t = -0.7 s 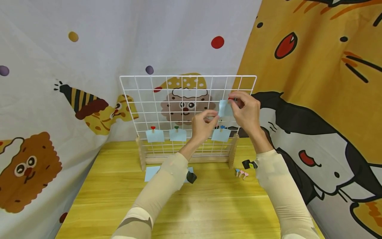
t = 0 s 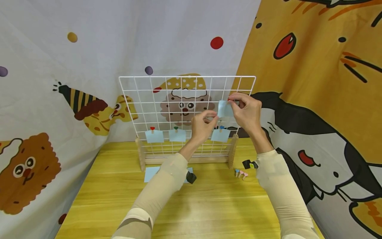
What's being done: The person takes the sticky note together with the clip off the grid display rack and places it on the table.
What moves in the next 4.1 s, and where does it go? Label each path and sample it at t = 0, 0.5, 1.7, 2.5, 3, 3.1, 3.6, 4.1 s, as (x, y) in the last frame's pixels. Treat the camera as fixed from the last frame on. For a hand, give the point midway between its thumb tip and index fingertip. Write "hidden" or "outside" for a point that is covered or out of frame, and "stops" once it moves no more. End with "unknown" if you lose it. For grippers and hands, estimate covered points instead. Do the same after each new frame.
light blue sticky note: (224, 110) (224, 109) (226, 110) (226, 113) (224, 115) (223, 116) (221, 122) (215, 130)
red heart wooden clip: (230, 101) (230, 101) (230, 102) (235, 103) (238, 105) (239, 106) (240, 112) (242, 123)
left hand: (219, 115) (219, 115) (219, 116) (218, 118) (216, 122) (216, 122) (212, 128) (206, 136)
right hand: (231, 99) (231, 99) (232, 98) (237, 99) (241, 104) (241, 105) (243, 113) (245, 124)

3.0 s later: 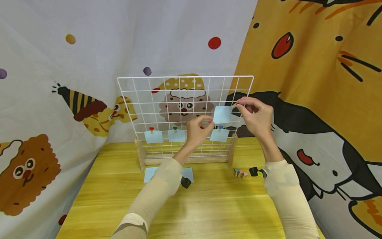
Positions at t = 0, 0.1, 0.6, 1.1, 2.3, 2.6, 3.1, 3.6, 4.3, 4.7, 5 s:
light blue sticky note: (223, 115) (222, 116) (219, 121) (213, 129) (200, 152) (199, 156) (197, 162) (198, 169) (199, 175) stops
red heart wooden clip: (236, 104) (237, 106) (238, 112) (240, 123) (243, 148) (245, 154) (248, 163) (250, 167) (252, 173) stops
left hand: (215, 121) (214, 122) (211, 127) (205, 136) (194, 159) (193, 164) (190, 170) (191, 177) (194, 182) stops
right hand: (239, 104) (240, 105) (241, 112) (243, 123) (246, 149) (248, 155) (251, 162) (253, 167) (256, 172) (255, 175) (255, 176)

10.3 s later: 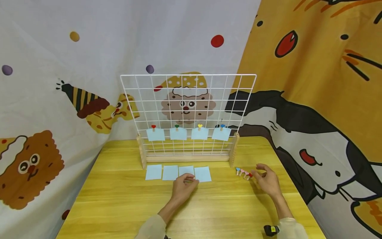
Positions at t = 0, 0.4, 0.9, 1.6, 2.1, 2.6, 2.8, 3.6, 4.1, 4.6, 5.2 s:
left hand: (198, 180) (191, 177) (182, 173) (165, 166) (155, 160) (150, 156) (148, 153) (150, 144) stops
right hand: (256, 168) (251, 163) (240, 158) (224, 153) (209, 152) (196, 152) (192, 151) (177, 147) (170, 144) (163, 138) (155, 131)

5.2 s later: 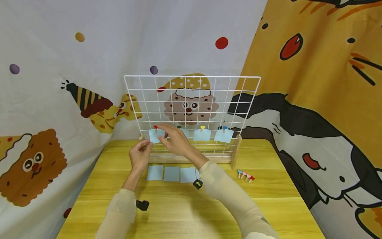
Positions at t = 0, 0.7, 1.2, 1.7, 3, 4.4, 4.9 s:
light blue sticky note: (156, 136) (154, 136) (154, 136) (154, 136) (154, 136) (156, 142) (156, 146)
red heart wooden clip: (156, 128) (156, 128) (155, 128) (156, 129) (156, 130) (159, 135) (167, 139)
left hand: (152, 142) (152, 142) (152, 142) (152, 142) (151, 143) (150, 149) (149, 154)
right hand: (157, 132) (154, 130) (154, 131) (155, 130) (155, 129) (160, 134) (167, 140)

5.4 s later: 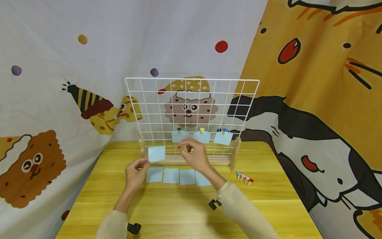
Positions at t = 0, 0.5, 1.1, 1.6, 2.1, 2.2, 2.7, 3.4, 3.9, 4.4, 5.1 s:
light blue sticky note: (156, 154) (156, 160) (154, 167) (151, 174) (150, 181) (149, 183) (149, 189) (150, 193) stops
red heart wooden clip: (179, 148) (190, 154) (203, 161) (215, 166) (226, 174) (228, 174) (238, 180) (238, 187) stops
left hand: (149, 162) (149, 168) (146, 176) (143, 182) (142, 189) (141, 190) (141, 196) (141, 200) stops
right hand: (180, 148) (192, 154) (204, 161) (217, 167) (229, 173) (231, 174) (241, 179) (241, 186) stops

